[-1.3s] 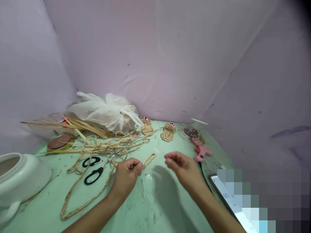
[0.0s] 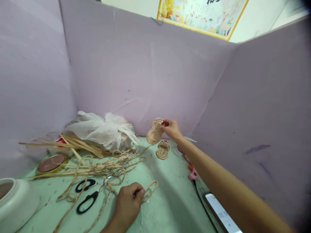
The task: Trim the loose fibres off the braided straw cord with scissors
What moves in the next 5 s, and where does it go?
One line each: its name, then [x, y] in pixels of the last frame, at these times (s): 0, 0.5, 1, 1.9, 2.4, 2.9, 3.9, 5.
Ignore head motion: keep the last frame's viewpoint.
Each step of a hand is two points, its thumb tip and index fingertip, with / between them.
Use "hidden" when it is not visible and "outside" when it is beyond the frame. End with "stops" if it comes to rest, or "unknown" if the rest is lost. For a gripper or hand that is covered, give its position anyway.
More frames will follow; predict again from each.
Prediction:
braided straw cord: [150, 190] [150, 191] [140, 176] [141, 176] [141, 175] [140, 177] [143, 177] [154, 190]
small woven straw sandal with one red bead: [155, 132] [159, 145] [159, 182] [159, 181] [159, 181] [159, 181] [142, 139] [141, 143]
small woven straw sandal with red and white beads: [163, 150] [163, 150] [163, 150] [163, 150] [163, 150] [163, 150] [163, 150] [160, 208]
left hand: [143, 190]/[143, 198] [144, 190]/[143, 199] [137, 179]/[134, 183] [137, 180]/[135, 183] [137, 180]/[135, 184] [138, 180]/[135, 184] [138, 180]/[137, 187] [146, 195]/[146, 201]
right hand: [159, 125]/[160, 122] [163, 134]/[163, 132] [164, 167]/[163, 159] [177, 191]/[175, 188] [177, 191]/[174, 188] [169, 198]/[168, 187] [145, 140]/[146, 137] [169, 193]/[169, 179]

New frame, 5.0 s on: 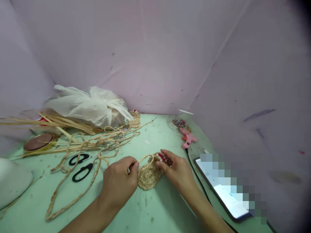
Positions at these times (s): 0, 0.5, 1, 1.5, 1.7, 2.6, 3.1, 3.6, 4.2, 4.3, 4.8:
braided straw cord: [145, 159] [157, 183] [156, 183] [154, 185] [150, 188] [151, 181] [150, 170] [149, 169] [152, 167] stops
small woven straw sandal with red and white beads: [152, 173] [154, 167] stops
left hand: [137, 164]/[137, 169] [146, 185]/[147, 191] [147, 188]/[148, 193] [145, 187]/[143, 198] [143, 179]/[140, 193] [140, 183]/[139, 192] [142, 180]/[143, 182] [141, 180]/[144, 183] [145, 178]/[147, 182] [146, 178]/[147, 182] [148, 174]/[148, 180]
right hand: [160, 161]/[161, 149] [161, 189]/[162, 167] [161, 185]/[159, 172] [163, 180]/[159, 178] [164, 180]/[161, 179] [164, 178]/[163, 173] [170, 171]/[171, 166] [169, 172]/[169, 167] stops

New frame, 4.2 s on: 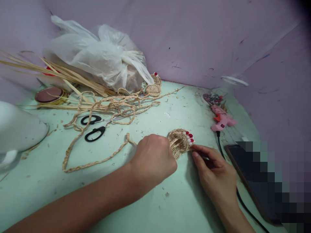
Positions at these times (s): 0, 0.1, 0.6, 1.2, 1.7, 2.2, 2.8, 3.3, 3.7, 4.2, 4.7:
braided straw cord: [173, 143] [174, 143] [174, 144] [173, 141] [170, 145] [169, 143] [169, 147] [171, 143] [134, 140] [132, 140] [168, 146]
left hand: [164, 154]/[165, 158] [165, 154]/[165, 157] [168, 150]/[166, 155] [166, 151]/[165, 157] [161, 152]/[159, 158] [159, 151]/[162, 153] [160, 149]/[164, 153] [164, 153]/[165, 156] [165, 159]/[169, 153] [166, 157]/[166, 158] [163, 156]/[163, 161]
right hand: [196, 153]/[193, 147] [196, 153]/[193, 147] [196, 153]/[192, 147] [185, 166]/[173, 146] [185, 165]/[175, 143] [185, 166]/[175, 142] [183, 167]/[173, 143] [182, 165]/[173, 145] [176, 165]/[170, 140] [178, 164]/[172, 145] [177, 159]/[170, 144]

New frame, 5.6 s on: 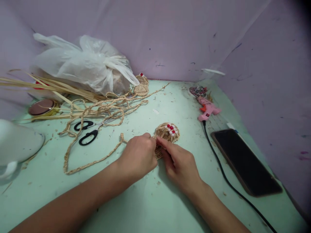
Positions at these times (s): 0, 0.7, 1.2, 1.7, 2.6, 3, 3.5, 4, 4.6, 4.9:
braided straw cord: [156, 139] [160, 160] [158, 158] [145, 143] [156, 142] [156, 141] [155, 141] [155, 140] [153, 138] [154, 138]
left hand: [151, 148]/[153, 151] [147, 172]/[151, 173] [135, 173]/[139, 173] [132, 161]/[128, 161] [148, 151]/[148, 156] [145, 153]/[147, 159] [146, 154]/[148, 156] [146, 153]/[148, 156] [144, 148]/[146, 151] [145, 149]/[147, 152]
right hand: [165, 153]/[157, 139] [168, 152]/[165, 153] [167, 156]/[166, 150] [187, 142]/[192, 135] [185, 143]/[187, 139] [183, 144]/[186, 140] [177, 145]/[181, 141] [176, 145]/[179, 141] stops

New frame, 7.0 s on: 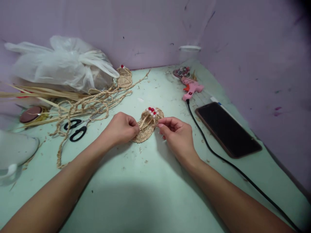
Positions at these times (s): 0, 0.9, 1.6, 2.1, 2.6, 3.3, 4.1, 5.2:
braided straw cord: [144, 123] [132, 146] [135, 144] [127, 139] [131, 137] [137, 125] [140, 126] [130, 134]
small woven straw sandal with red and white beads: [148, 124] [148, 124] [148, 124] [148, 124] [148, 124] [148, 124] [148, 124] [139, 131]
left hand: [137, 131]/[138, 134] [121, 147]/[128, 152] [127, 149]/[140, 148] [104, 136]/[113, 144] [113, 138]/[119, 143] [131, 136]/[134, 138] [135, 134]/[137, 136] [116, 143]/[118, 146]
right hand: [160, 124]/[157, 122] [138, 153]/[136, 140] [141, 152]/[132, 138] [142, 148]/[138, 149] [146, 139]/[142, 142] [159, 127]/[161, 127] [159, 129]/[156, 130] [143, 133]/[149, 120]

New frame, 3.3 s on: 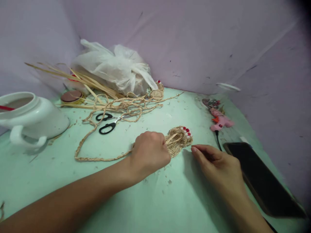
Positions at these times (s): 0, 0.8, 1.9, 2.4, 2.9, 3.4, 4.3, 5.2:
braided straw cord: [171, 139] [172, 141] [164, 146] [161, 123] [158, 116] [156, 110] [185, 154] [178, 146]
small woven straw sandal with red and white beads: [177, 140] [177, 140] [169, 145] [188, 114] [192, 99] [187, 96] [196, 95] [196, 95]
left hand: [162, 148]/[163, 151] [165, 147]/[166, 150] [150, 150]/[151, 154] [137, 129]/[140, 135] unknown
right hand: [194, 149]/[192, 149] [192, 151]/[186, 150] [177, 149]/[183, 138] [195, 106]/[197, 101] [194, 88]/[194, 88] [195, 82]/[197, 81] [206, 146]/[196, 145] [195, 137]/[187, 136]

